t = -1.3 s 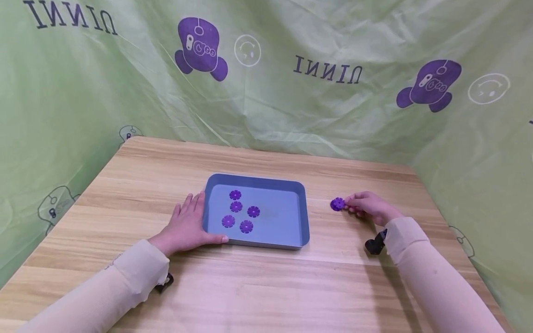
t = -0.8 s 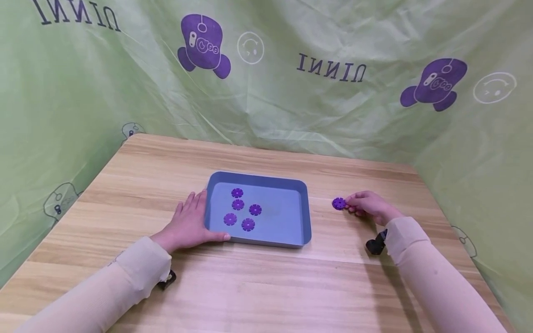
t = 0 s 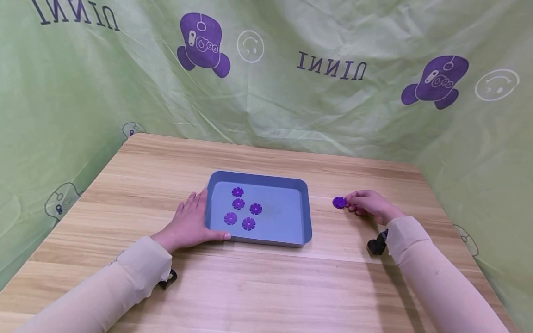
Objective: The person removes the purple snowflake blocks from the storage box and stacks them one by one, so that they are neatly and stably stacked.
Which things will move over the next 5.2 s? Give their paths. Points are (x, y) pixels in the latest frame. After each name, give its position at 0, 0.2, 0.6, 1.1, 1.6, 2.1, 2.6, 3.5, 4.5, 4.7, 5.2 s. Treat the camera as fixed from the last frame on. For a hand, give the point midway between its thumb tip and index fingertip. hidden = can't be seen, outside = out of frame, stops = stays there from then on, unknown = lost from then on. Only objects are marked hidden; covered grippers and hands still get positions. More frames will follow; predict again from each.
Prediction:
right hand: (345, 202) (346, 203) (346, 202) (333, 204) (334, 206) (335, 206) (331, 202) (289, 182) (256, 207) (257, 209) (262, 204)

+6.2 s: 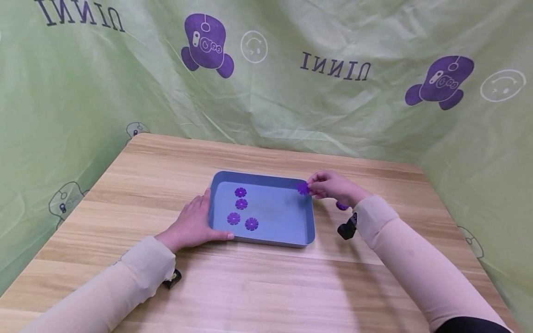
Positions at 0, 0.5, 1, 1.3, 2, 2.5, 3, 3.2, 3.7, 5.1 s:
purple snowflake block: (303, 188) (330, 188) (339, 194) (345, 196) (345, 202) stops
right hand: (309, 187) (335, 189) (345, 194) (350, 195) (351, 202) (349, 203) (350, 203) (350, 202) (349, 202) (310, 187)

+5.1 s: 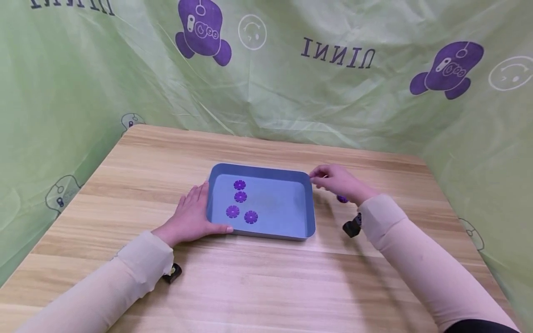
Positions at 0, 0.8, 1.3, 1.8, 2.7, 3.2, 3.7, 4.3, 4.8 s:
purple snowflake block: (251, 216) (251, 216) (249, 219) (255, 217) (296, 189) (321, 183) (339, 182) (349, 188) (347, 194)
right hand: (311, 180) (253, 216) (251, 221) (257, 214) (301, 187) (326, 182) (345, 184) (355, 191) (354, 194)

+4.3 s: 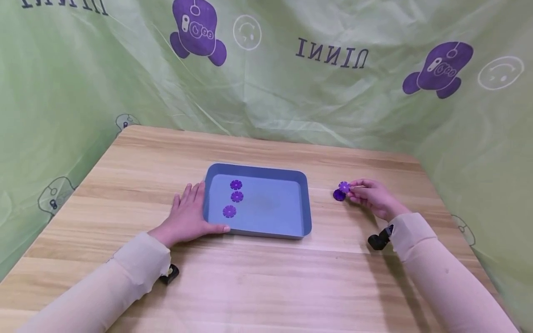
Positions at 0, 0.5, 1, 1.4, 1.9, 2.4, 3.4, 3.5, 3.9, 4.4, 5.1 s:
right hand: (350, 189) (349, 193) (349, 193) (349, 193) (348, 193) (350, 194) (314, 171) (302, 170) (265, 172) (242, 184) (238, 196)

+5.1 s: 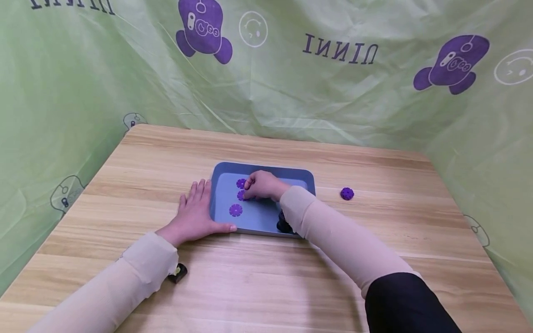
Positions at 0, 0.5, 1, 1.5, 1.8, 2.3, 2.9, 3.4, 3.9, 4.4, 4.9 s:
purple snowflake block: (242, 195) (243, 196) (253, 191) (278, 180) (293, 176) (312, 174) (343, 179) (352, 188) (351, 191) stops
right hand: (244, 195) (246, 195) (255, 187) (282, 178) (298, 175) (319, 174) (348, 179) (358, 188) (358, 192) stops

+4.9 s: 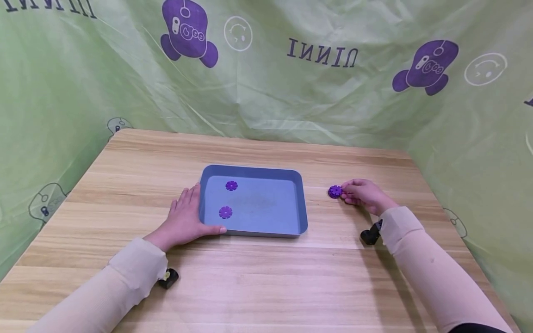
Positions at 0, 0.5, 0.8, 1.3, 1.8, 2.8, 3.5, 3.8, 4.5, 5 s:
right hand: (342, 190) (343, 190) (343, 189) (331, 191) (329, 194) (326, 182) (294, 165) (271, 164) (235, 175) (233, 184)

